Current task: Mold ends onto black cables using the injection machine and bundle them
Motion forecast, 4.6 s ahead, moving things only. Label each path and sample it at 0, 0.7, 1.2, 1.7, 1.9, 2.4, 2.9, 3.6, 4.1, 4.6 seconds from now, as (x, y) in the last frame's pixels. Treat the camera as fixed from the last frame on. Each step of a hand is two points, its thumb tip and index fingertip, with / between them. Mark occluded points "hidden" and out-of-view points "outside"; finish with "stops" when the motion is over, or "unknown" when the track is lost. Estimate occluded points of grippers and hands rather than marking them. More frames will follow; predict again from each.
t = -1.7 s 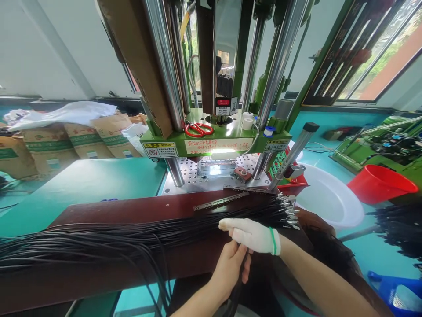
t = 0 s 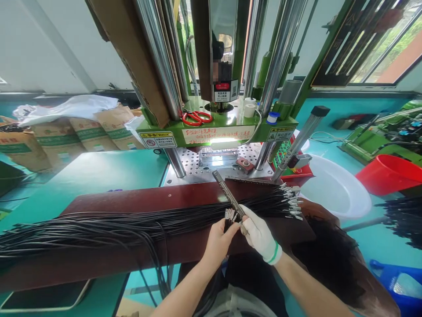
slotted metal fixture bar: (232, 200) (232, 197) (233, 198) (227, 200) (225, 201) (226, 202) (227, 202) (225, 205) (226, 206) (221, 212)
bunch of black cables with metal plugs: (227, 238) (222, 232) (215, 231) (219, 232) (218, 234) (219, 233) (220, 234) (221, 236) (220, 237) (218, 242)
left hand: (237, 220)/(235, 228) (235, 214)/(232, 224) (222, 206)/(224, 211) (232, 211)/(226, 221) (223, 208)/(223, 217) (223, 208)/(223, 215) (218, 205)/(222, 211) (218, 207)/(216, 213) (203, 203)/(206, 215) (210, 209)/(205, 225)

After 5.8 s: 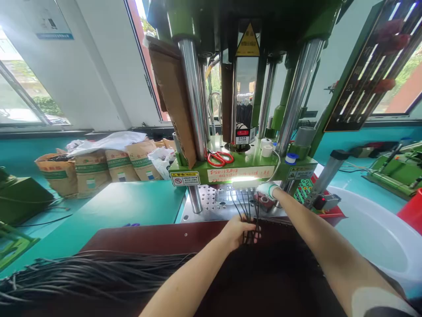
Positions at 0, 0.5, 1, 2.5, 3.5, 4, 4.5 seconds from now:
bunch of black cables with metal plugs: (249, 220) (238, 208) (239, 211) stops
left hand: (259, 227)/(252, 219) (247, 202)/(242, 199) (228, 219)/(226, 204) (225, 195)/(225, 192) (229, 191)/(232, 190) (236, 190)/(238, 191) (238, 190)/(237, 189)

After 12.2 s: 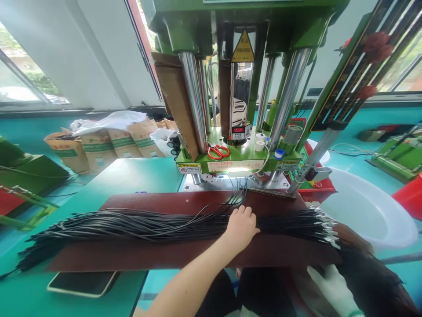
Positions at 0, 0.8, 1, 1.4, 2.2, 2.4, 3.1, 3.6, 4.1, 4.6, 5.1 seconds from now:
slotted metal fixture bar: (271, 193) (271, 193) (271, 193) (271, 193) (271, 193) (271, 193) (271, 193) (271, 193) (271, 193) (266, 192) (282, 215)
bunch of black cables with metal plugs: hidden hidden (264, 214) (278, 221) (313, 259) (316, 257) (304, 266) (295, 274) (293, 282) (254, 245) (266, 255)
left hand: (259, 229)/(253, 219) (250, 212)/(250, 208) (250, 210)/(251, 208) (253, 226)/(255, 222) (275, 239)/(277, 239) (262, 212)/(261, 215) (279, 298)/(293, 276) (302, 274)/(302, 289) (305, 260)/(301, 271) (266, 229)/(261, 235) (287, 245)/(281, 245)
right hand: (311, 264)/(315, 262) (320, 289)/(310, 274) (311, 297)/(295, 278) (312, 234)/(292, 212) (313, 238)/(296, 228) (327, 239)/(311, 230) (309, 254)/(289, 247) (307, 225)/(288, 205) (281, 257)/(261, 231) (279, 201)/(275, 195) (292, 224)/(287, 232)

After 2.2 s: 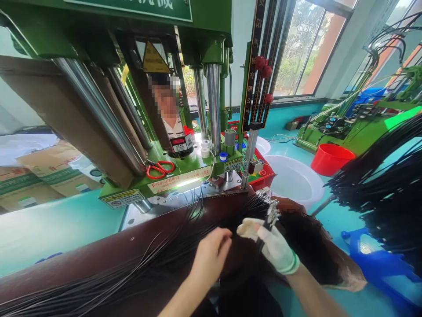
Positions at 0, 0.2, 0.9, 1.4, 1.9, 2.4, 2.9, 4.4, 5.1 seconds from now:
slotted metal fixture bar: (224, 194) (224, 194) (224, 194) (224, 194) (224, 194) (222, 194) (234, 214) (235, 220) (234, 222)
bunch of black cables with metal plugs: (260, 244) (266, 239) (254, 255) (252, 265) (250, 274) (214, 255) (227, 259) (228, 257) (224, 258)
left hand: (232, 239)/(234, 238) (220, 216)/(220, 219) (240, 299)/(249, 269) (255, 263)/(259, 276) (256, 248)/(256, 259) (222, 234)/(220, 240) (242, 240)/(239, 242) (240, 239)/(235, 246) (233, 230)/(227, 238)
right hand: (258, 225)/(246, 222) (270, 220)/(259, 216) (254, 243)/(239, 245) (249, 217)/(235, 203) (234, 258)/(217, 238) (235, 198)/(232, 194) (243, 219)/(242, 226) (245, 225)/(233, 222) (243, 229)/(234, 222)

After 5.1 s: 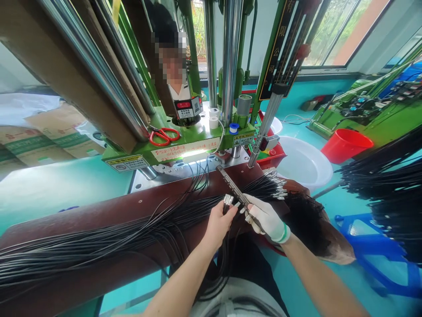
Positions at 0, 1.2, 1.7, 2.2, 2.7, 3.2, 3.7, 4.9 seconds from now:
slotted metal fixture bar: (240, 196) (234, 199) (234, 199) (232, 201) (234, 205) (234, 207) (232, 210) (222, 184)
bunch of black cables with metal plugs: (227, 227) (225, 230) (225, 232) (226, 234) (228, 236) (228, 239) (227, 241) (231, 206)
left hand: (238, 204)/(231, 210) (229, 206)/(225, 211) (218, 198)/(220, 207) (224, 202)/(221, 212) (218, 201)/(221, 216) (217, 203)/(216, 223) (217, 205)/(212, 223) (176, 194)/(178, 197)
right hand: (248, 204)/(239, 196) (247, 208)/(237, 199) (247, 209)/(237, 200) (245, 212)/(235, 201) (249, 213)/(236, 204) (248, 214)/(236, 205) (246, 217)/(234, 207) (242, 180)/(238, 182)

